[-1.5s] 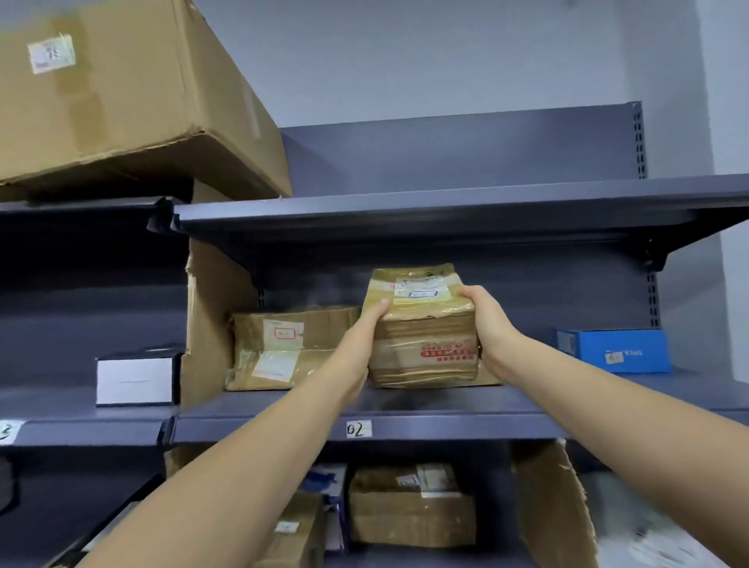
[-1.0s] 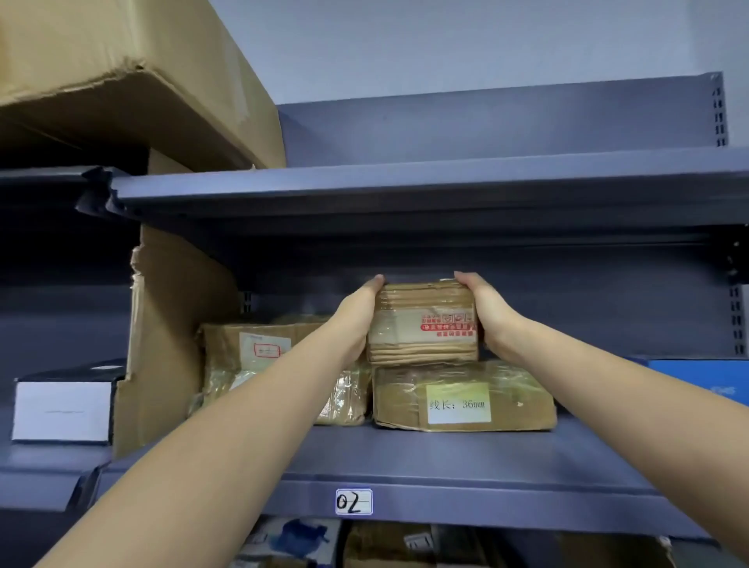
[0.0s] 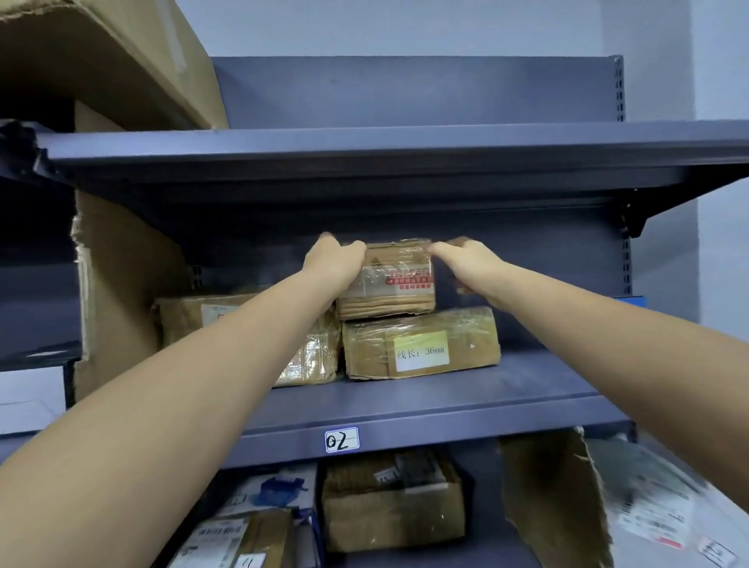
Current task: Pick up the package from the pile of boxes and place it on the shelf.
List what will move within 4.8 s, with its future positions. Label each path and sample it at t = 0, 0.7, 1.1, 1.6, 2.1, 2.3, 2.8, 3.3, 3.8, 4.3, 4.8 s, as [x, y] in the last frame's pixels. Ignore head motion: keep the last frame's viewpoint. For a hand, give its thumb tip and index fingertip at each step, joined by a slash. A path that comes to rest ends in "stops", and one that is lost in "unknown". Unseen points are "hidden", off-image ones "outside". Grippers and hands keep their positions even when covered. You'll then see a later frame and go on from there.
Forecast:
left hand: [357, 243]/[335, 240] [655, 337]/[627, 315] outside unknown
right hand: [423, 244]/[439, 249] [712, 387]/[698, 323] outside unknown

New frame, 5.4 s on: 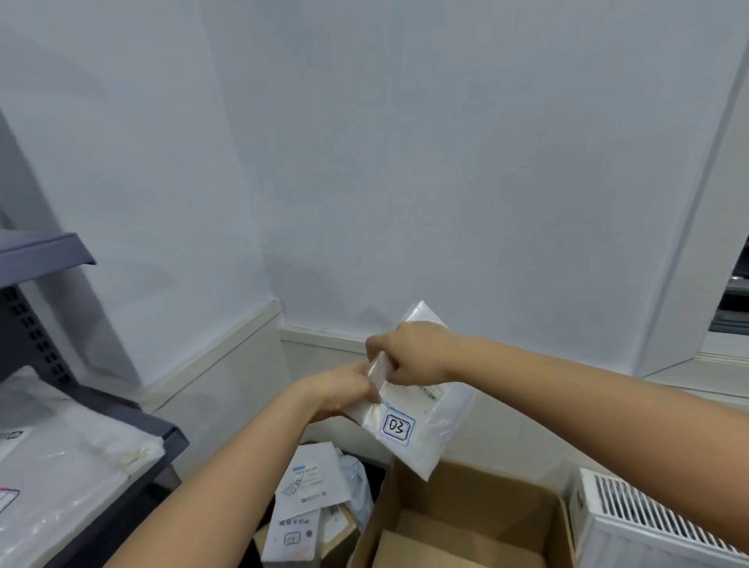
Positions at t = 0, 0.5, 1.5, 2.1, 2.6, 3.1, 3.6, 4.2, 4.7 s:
white padded envelope marked 03: [415, 404] [330, 401] hidden hidden hidden hidden hidden hidden hidden
left hand: [374, 400]/[387, 388] [299, 431]/[305, 423] unknown
right hand: [392, 364]/[372, 358] [363, 403]/[355, 402] unknown

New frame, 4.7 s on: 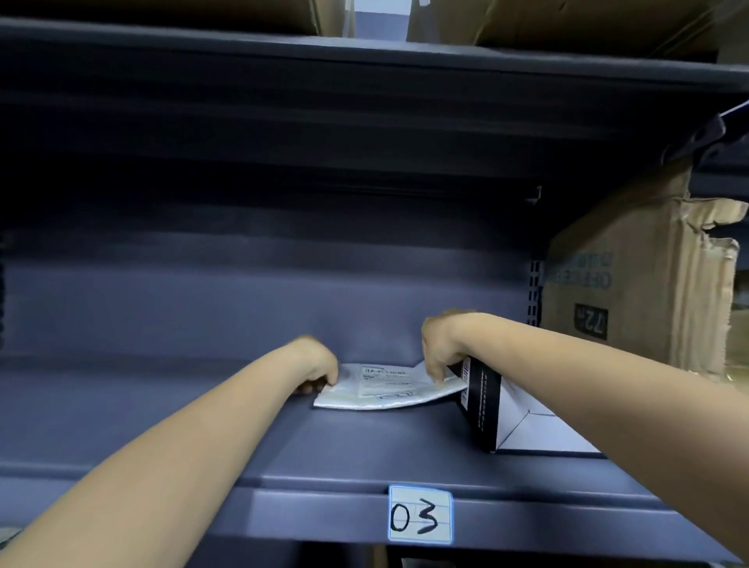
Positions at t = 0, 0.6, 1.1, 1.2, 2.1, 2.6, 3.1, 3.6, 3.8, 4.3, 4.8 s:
white padded envelope marked 03: [384, 386] [378, 401] stops
left hand: [325, 383]/[321, 384] [332, 342]/[326, 352] [463, 314]/[437, 322] [526, 325]/[485, 337] unknown
right hand: [434, 380]/[434, 362] [427, 370]/[434, 351] [539, 353]/[524, 308] [611, 378]/[580, 320] unknown

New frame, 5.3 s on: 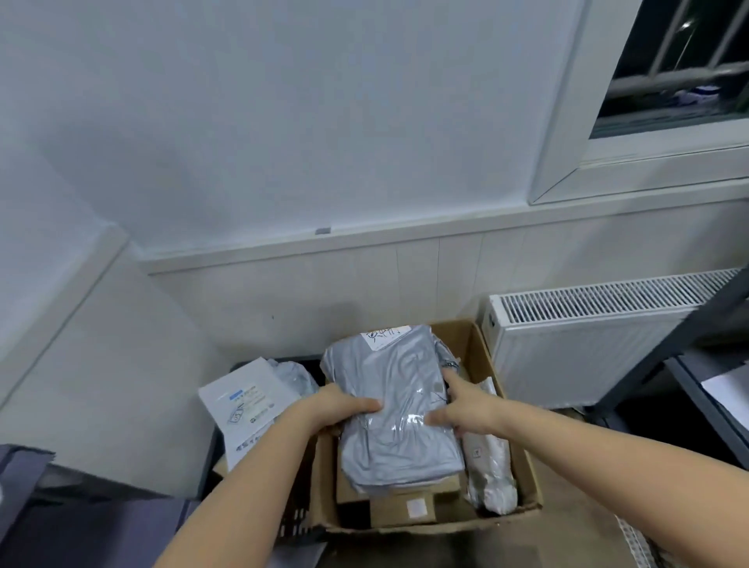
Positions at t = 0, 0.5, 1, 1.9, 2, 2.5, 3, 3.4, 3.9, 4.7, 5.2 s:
crumpled grey plastic mailer: [394, 408] [353, 341] [290, 308] [254, 401] [220, 439] hidden hidden hidden hidden hidden hidden
left hand: [382, 401]/[358, 396] [358, 344]/[346, 341] [262, 322]/[277, 324] [180, 415]/[218, 404] [123, 466]/[179, 446] unknown
right hand: [423, 418]/[423, 374] [369, 361]/[372, 305] [337, 381]/[303, 366] [285, 330]/[291, 359] [247, 359]/[261, 390] unknown

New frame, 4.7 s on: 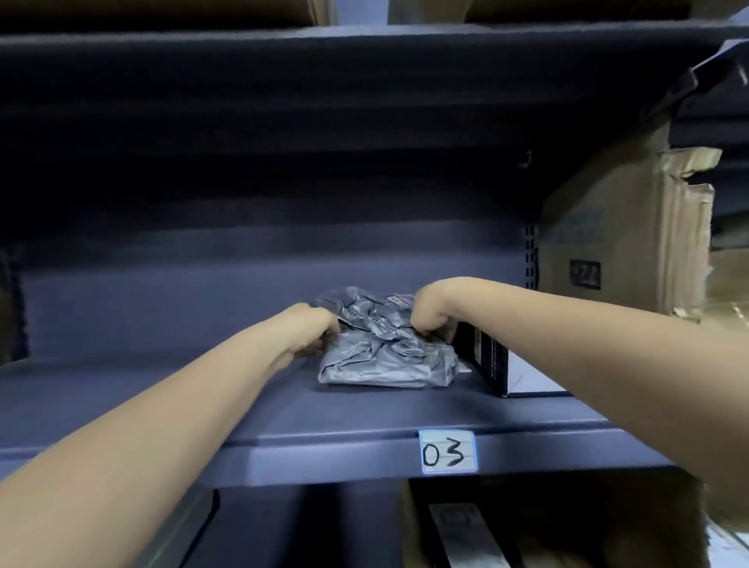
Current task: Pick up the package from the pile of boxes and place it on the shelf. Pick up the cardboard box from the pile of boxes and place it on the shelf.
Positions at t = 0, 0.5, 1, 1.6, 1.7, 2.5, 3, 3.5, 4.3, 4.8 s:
crumpled grey plastic mailer: [384, 340] [394, 356] [414, 375] hidden hidden hidden hidden hidden hidden hidden
left hand: [334, 337]/[326, 329] [350, 335]/[339, 337] [514, 281]/[514, 290] outside unknown
right hand: [431, 333]/[436, 341] [443, 318]/[447, 331] [552, 297]/[519, 270] unknown

